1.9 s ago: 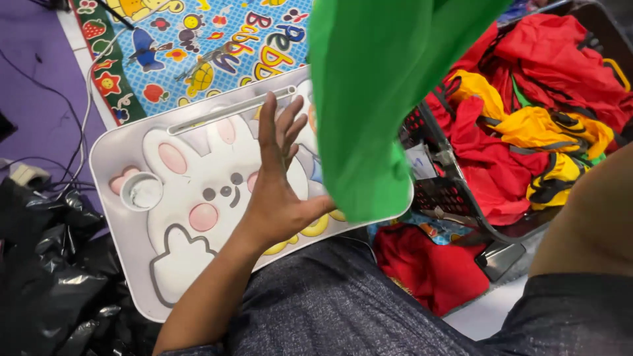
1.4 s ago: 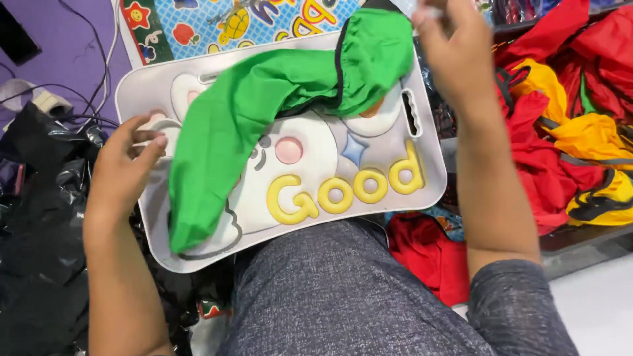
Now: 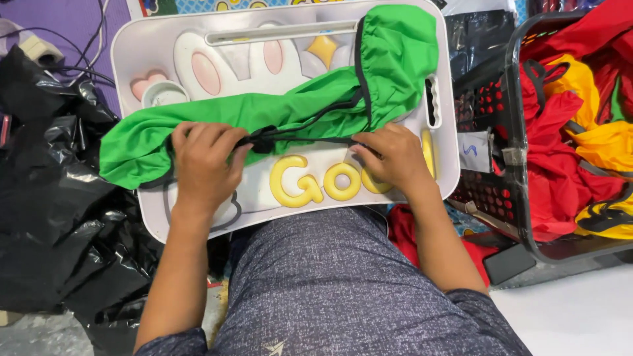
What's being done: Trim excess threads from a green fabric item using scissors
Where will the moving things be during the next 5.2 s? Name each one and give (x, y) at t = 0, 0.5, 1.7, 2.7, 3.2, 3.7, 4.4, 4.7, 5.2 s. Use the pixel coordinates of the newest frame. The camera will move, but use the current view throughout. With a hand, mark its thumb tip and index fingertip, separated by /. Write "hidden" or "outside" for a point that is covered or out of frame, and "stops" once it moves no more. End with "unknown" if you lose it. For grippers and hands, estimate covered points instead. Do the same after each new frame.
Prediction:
green fabric cover with black elastic trim: (277, 121) (277, 123) (268, 123) (276, 131) (263, 146) (265, 141) (257, 142) stops
left hand: (250, 143)/(247, 133) (278, 141)/(272, 119) (213, 106)/(214, 105) (138, 185)/(153, 178) (258, 191)/(252, 141) (313, 150)/(346, 161) (302, 150)/(304, 133) (304, 150)/(306, 129) (331, 157)/(330, 147)
right hand: (354, 142)/(357, 138) (363, 108)/(385, 101) (349, 125)/(367, 103) (439, 136)/(436, 144) (394, 138)/(396, 141) (395, 162)/(400, 170) (394, 169)/(399, 177) (374, 175)/(392, 157) (347, 156)/(347, 154)

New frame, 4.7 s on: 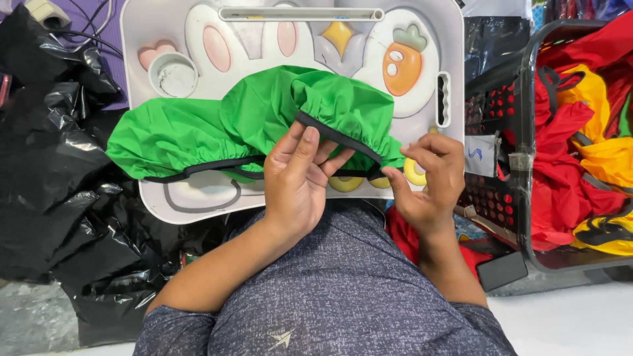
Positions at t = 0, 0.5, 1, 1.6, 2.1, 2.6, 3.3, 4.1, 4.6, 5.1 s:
green fabric cover with black elastic trim: (259, 124) (263, 124) (275, 121) (303, 117) (298, 98) (256, 107) (230, 117) (240, 121) (250, 118) (237, 116)
pink-handled scissors: hidden hidden hidden hidden hidden hidden hidden (470, 120) (468, 114) (466, 106)
left hand: (313, 134)/(317, 113) (339, 144)/(339, 134) (349, 144)/(349, 137) (320, 124)/(314, 119) (308, 100)/(307, 92) (309, 95)/(311, 99) (298, 102)/(300, 103) (313, 111)/(310, 107) (296, 116)/(293, 113) (265, 122)/(262, 118)
right hand: (382, 165)/(402, 148) (358, 142)/(358, 139) (382, 136)/(378, 142) (509, 158)/(514, 134) (452, 157)/(445, 150) (436, 155)/(438, 146) (440, 168)/(453, 154) (452, 156)/(456, 152) (465, 148)/(458, 139) (465, 140)/(471, 123)

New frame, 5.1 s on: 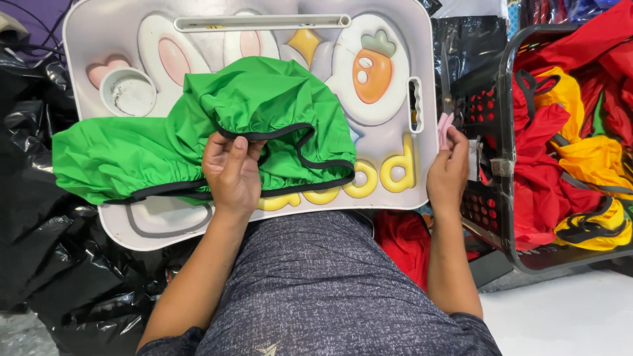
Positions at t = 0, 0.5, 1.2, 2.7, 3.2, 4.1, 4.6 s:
green fabric cover with black elastic trim: (210, 133) (209, 133) (196, 135) (190, 140) stops
pink-handled scissors: (446, 111) (475, 82) (375, 157) (373, 167) (368, 167) (367, 169) (388, 164)
left hand: (240, 139)/(237, 134) (256, 123)/(253, 123) (282, 123)/(285, 121) (286, 134)/(290, 130) (287, 136)/(288, 133) (284, 139)/(285, 136) (280, 138)/(283, 134)
right hand: (446, 145)/(452, 128) (472, 119)/(480, 113) (374, 193)/(391, 177) (377, 201)/(391, 192) (376, 201)/(384, 197) (380, 206)/(386, 198) (384, 201)/(398, 195)

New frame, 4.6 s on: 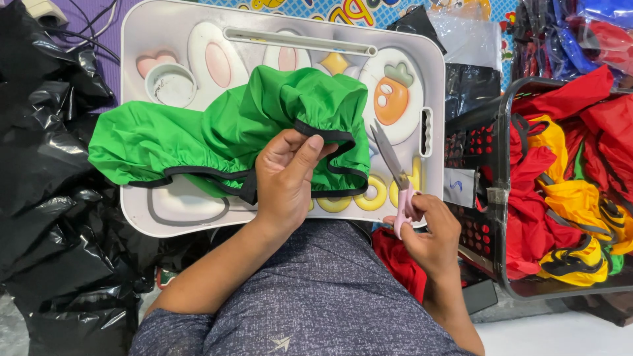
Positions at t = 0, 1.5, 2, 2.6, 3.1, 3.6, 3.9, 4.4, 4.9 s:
green fabric cover with black elastic trim: (233, 133) (231, 136) (241, 134) (257, 144) (256, 146) (255, 144) (255, 145) (252, 143) (257, 145)
pink-handled scissors: (402, 179) (399, 179) (375, 126) (429, 98) (423, 93) (433, 87) (429, 86) (414, 94) (415, 112)
left hand: (315, 140)/(317, 138) (313, 138)/(313, 143) (334, 149)/(323, 132) (330, 153)/(326, 157) (320, 146)/(316, 146) (317, 148)/(321, 144) (329, 160)/(330, 152) (358, 153)/(358, 146) (360, 153)/(356, 146)
right hand: (394, 213)/(409, 208) (393, 212)/(402, 205) (351, 164)/(377, 149) (383, 155)/(401, 139) (385, 150)/(399, 135) (393, 144)/(405, 130) (385, 142)/(402, 128) (371, 134)/(396, 122) (366, 154)/(399, 142)

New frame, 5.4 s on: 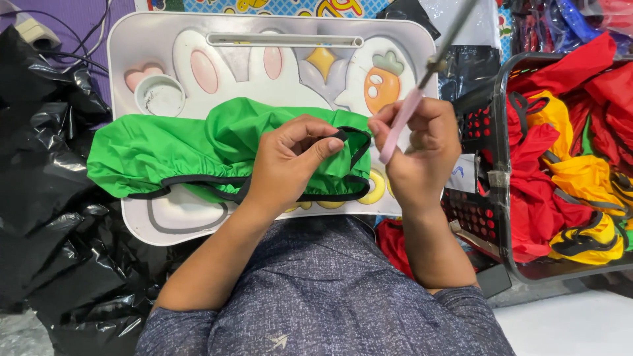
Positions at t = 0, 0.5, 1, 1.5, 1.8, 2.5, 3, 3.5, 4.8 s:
green fabric cover with black elastic trim: (232, 148) (225, 151) (222, 151) (222, 151) (223, 151) (221, 152) (226, 151) (250, 134) (247, 135)
pink-handled scissors: (427, 75) (386, 169) (379, 172) (386, 172) (390, 171) (389, 175) (420, 164) (451, 158) (406, 143)
left hand: (341, 142)/(339, 135) (322, 127)/(323, 123) (326, 131)/(328, 128) (326, 134)/(328, 133) (326, 135)/(328, 134) (326, 142)/(328, 131) (329, 140)/(330, 126) (306, 125)/(325, 113) (327, 168)/(324, 178)
right hand: (367, 123)/(396, 109) (377, 215)/(395, 191) (385, 209)/(397, 197) (398, 204)/(401, 194) (399, 204)/(407, 196) (404, 208)/(409, 197) (411, 201)/(423, 189) (444, 196)/(454, 187) (371, 182)/(389, 163)

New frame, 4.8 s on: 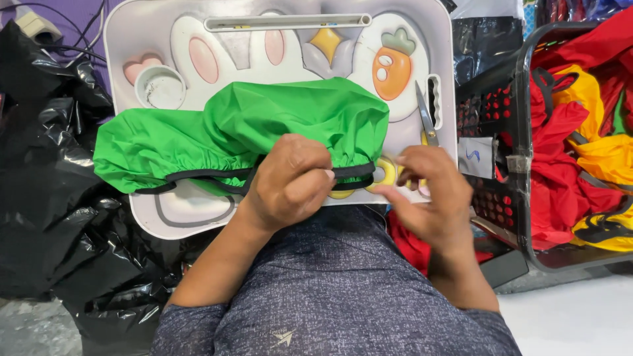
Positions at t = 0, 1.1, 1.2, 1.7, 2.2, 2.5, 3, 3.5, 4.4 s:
green fabric cover with black elastic trim: (247, 133) (258, 137) (258, 138) (250, 144) (252, 159) (245, 165) (233, 163) (241, 155) (274, 141)
left hand: (332, 165)/(330, 176) (228, 173)/(225, 186) (226, 172)/(222, 185) (267, 161)/(267, 159) (214, 164)/(220, 169) (250, 160)/(262, 159) (283, 158)/(283, 154) (213, 158)/(226, 180) (249, 170)/(234, 193)
right hand: (380, 176)/(399, 156) (445, 156)/(439, 165) (445, 156)/(439, 166) (406, 154)/(405, 152) (442, 140)/(432, 148) (404, 131)/(400, 137) (324, 147)/(325, 155) (397, 147)/(393, 157) (443, 150)/(441, 169)

